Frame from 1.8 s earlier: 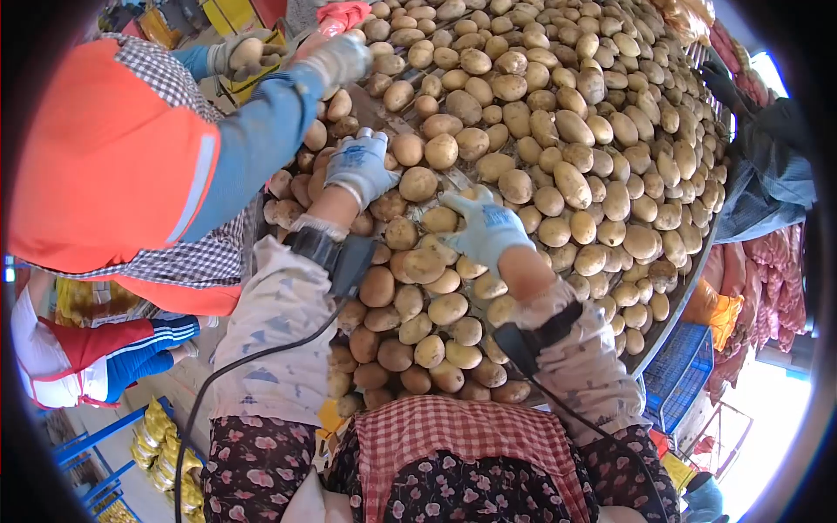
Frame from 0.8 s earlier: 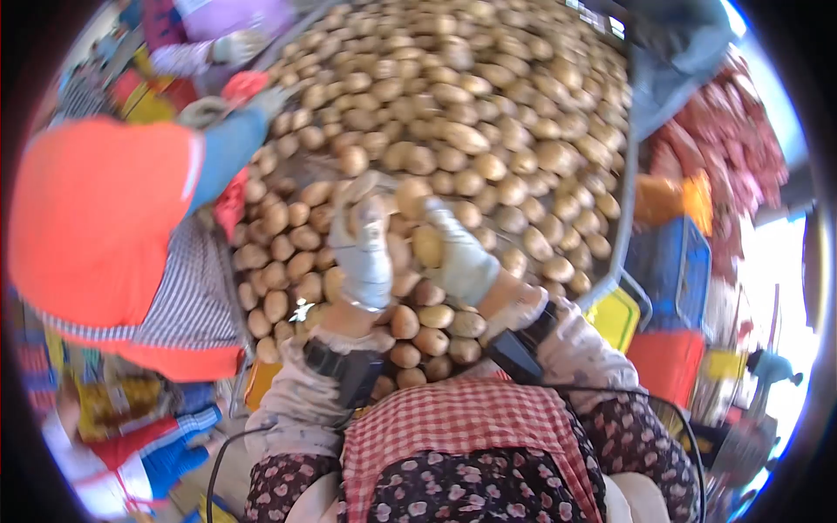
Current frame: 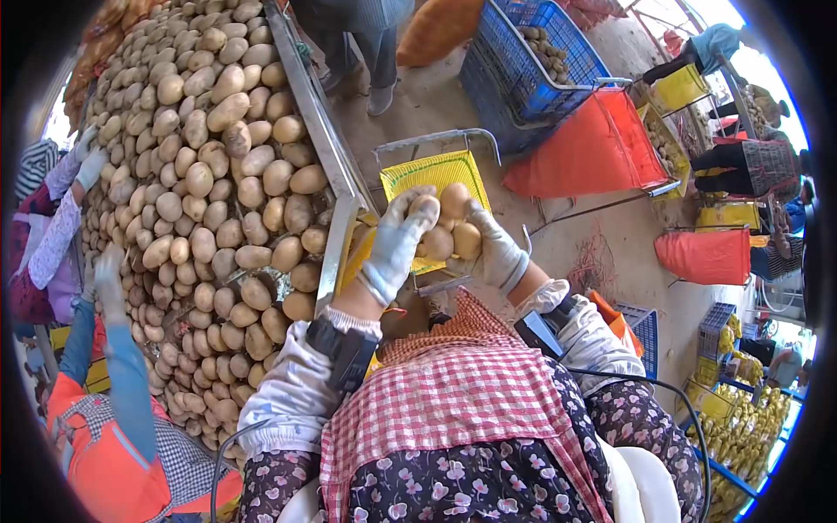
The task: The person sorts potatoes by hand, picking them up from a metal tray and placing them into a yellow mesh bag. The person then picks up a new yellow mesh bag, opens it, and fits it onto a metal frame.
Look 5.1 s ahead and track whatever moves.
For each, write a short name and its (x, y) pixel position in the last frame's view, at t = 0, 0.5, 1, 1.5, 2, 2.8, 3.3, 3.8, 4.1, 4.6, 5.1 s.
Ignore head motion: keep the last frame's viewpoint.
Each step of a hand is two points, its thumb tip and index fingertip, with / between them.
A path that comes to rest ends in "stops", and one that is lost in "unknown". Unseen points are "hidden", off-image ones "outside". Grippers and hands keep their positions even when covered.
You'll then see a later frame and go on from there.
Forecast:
handful of smooth potatoes: (446, 222) (471, 226) (639, 158) hidden hidden hidden hidden hidden hidden hidden hidden
pair of large potatoes: hidden hidden hidden hidden hidden hidden (223, 431) (213, 386) (220, 366) (223, 365) (234, 356)
left hand: (430, 206)/(429, 198) (470, 198)/(465, 192) (642, 140)/(625, 122) (492, 186)/(497, 191) (279, 423)/(246, 424) (239, 439)/(218, 442) (231, 436)/(205, 426) (229, 417)/(208, 403) (225, 413)/(209, 403) (237, 407)/(204, 393) (254, 433)/(233, 423)
right hand: (472, 199)/(442, 207) (501, 201)/(471, 208) (663, 177)/(636, 159) (562, 171)/(555, 177) (299, 369)/(249, 341) (288, 413)/(248, 393) (210, 427)/(210, 414) (201, 384)/(204, 370) (204, 349)/(208, 362) (218, 341)/(204, 356) (220, 351)/(212, 329)

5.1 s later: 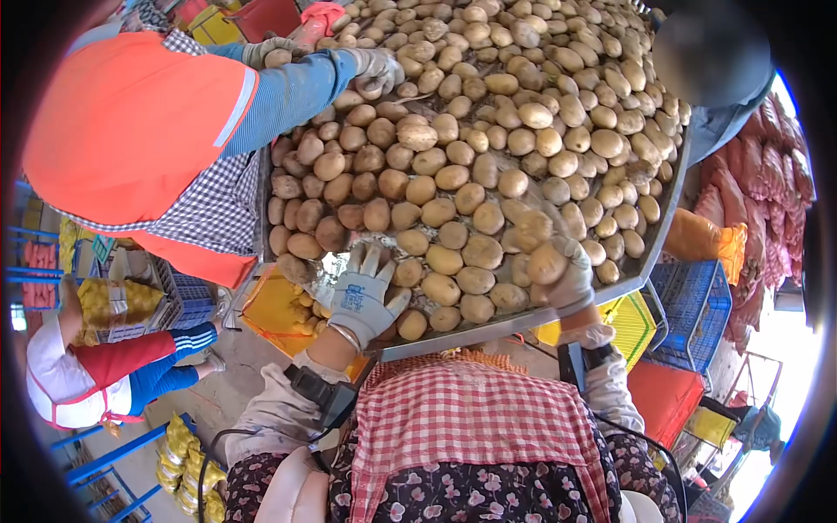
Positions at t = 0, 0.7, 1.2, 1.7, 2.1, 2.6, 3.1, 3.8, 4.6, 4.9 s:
pair of large potatoes: (539, 248) (532, 216) (528, 216) (528, 217) (534, 220) (556, 247) (593, 303) (624, 337) hidden hidden
handful of small rough potatoes: hidden hidden hidden hidden hidden (399, 201) (403, 204) (404, 208) (607, 259) (628, 290)
left hand: (402, 281)/(390, 247) (372, 193)/(353, 170) (397, 207)/(379, 178) (349, 193)/(336, 146) (353, 179)/(342, 144) (408, 220)/(396, 181) (404, 222)/(405, 181) (404, 204)/(406, 189) (615, 266)/(608, 224) (645, 288)/(640, 237)
right hand: (558, 240)/(543, 213) (530, 231)/(542, 194) (527, 232)/(535, 196) (528, 232)/(537, 197) (531, 234)/(541, 199) (573, 249)/(560, 228) (621, 293)/(594, 274) (649, 351)/(636, 340) (614, 243)/(586, 235) (648, 277)/(627, 269)

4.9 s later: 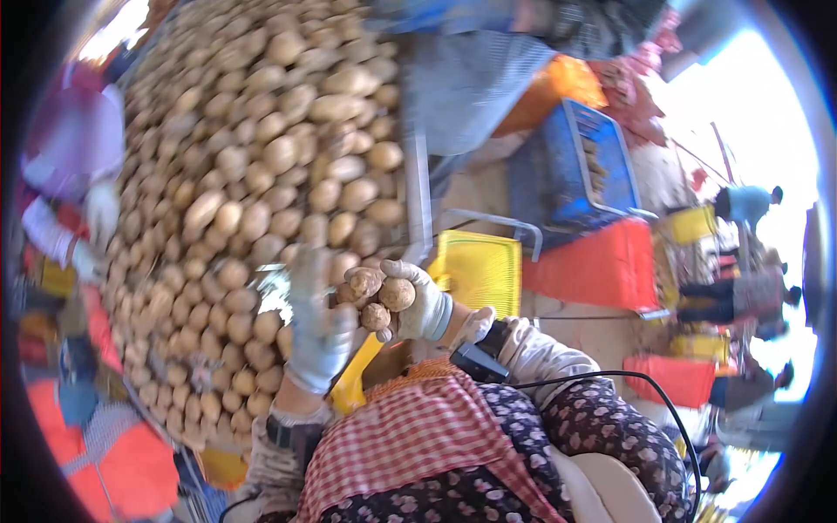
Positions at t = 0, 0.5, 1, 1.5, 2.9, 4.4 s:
left hand: (353, 308)/(319, 249) (258, 368)/(215, 362) (208, 364)/(178, 358) (252, 440)/(207, 424) (216, 378)/(213, 371) (164, 422)/(150, 417)
right hand: (393, 257)/(359, 275) (639, 159)/(624, 141) (314, 306)/(294, 265) (307, 363)/(300, 343) (250, 368)/(221, 339) (220, 398)/(200, 384)

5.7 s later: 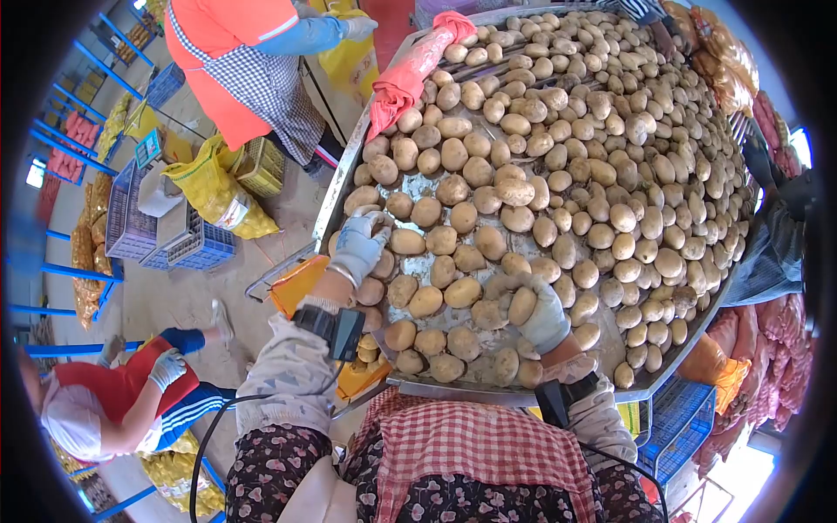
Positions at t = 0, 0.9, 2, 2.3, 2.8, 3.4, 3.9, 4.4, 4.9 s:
handful of oval potatoes: (519, 306) (550, 272) (536, 289) (544, 298) (550, 316) (575, 306) (578, 320) (585, 343) (601, 341)
left hand: (394, 232)/(392, 216) (372, 196)/(368, 176) (387, 243)/(379, 234) (423, 164)/(420, 149) (443, 173)/(438, 150) (558, 263)/(564, 238) (476, 224)/(473, 195) (514, 152)/(516, 137) (505, 166)/(503, 128)
right hand: (529, 274)/(507, 272) (553, 252)/(547, 253) (532, 277)/(514, 259) (575, 271)/(527, 264) (573, 281)/(535, 268) (580, 288)/(562, 278) (594, 309)/(577, 298) (598, 323)/(585, 309) (609, 325)/(606, 306)

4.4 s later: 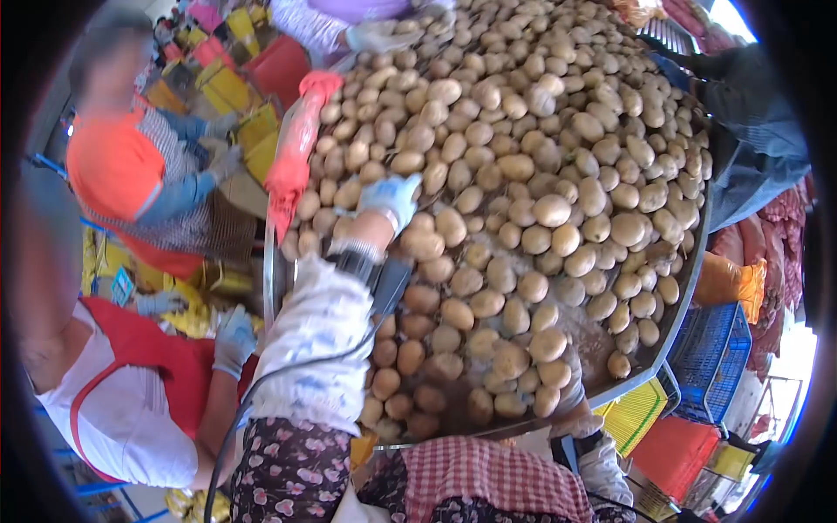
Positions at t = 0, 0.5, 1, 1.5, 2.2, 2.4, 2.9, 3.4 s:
handful of oval potatoes: (548, 363) (564, 358) (554, 390) (672, 465) hidden hidden hidden hidden
left hand: (413, 192)/(411, 174) (394, 221)/(377, 184) (566, 422)/(589, 403) (674, 477)/(694, 459) (674, 456)/(688, 439) (666, 429)/(681, 407) (415, 332)/(395, 293) (486, 262)/(483, 231)
right hand: (556, 339)/(538, 328) (566, 340)/(559, 319) (542, 369)/(536, 357) (681, 447)/(675, 438) (694, 467)/(695, 455) (708, 420)/(702, 412) (514, 386)/(524, 343) (534, 334)/(529, 319)

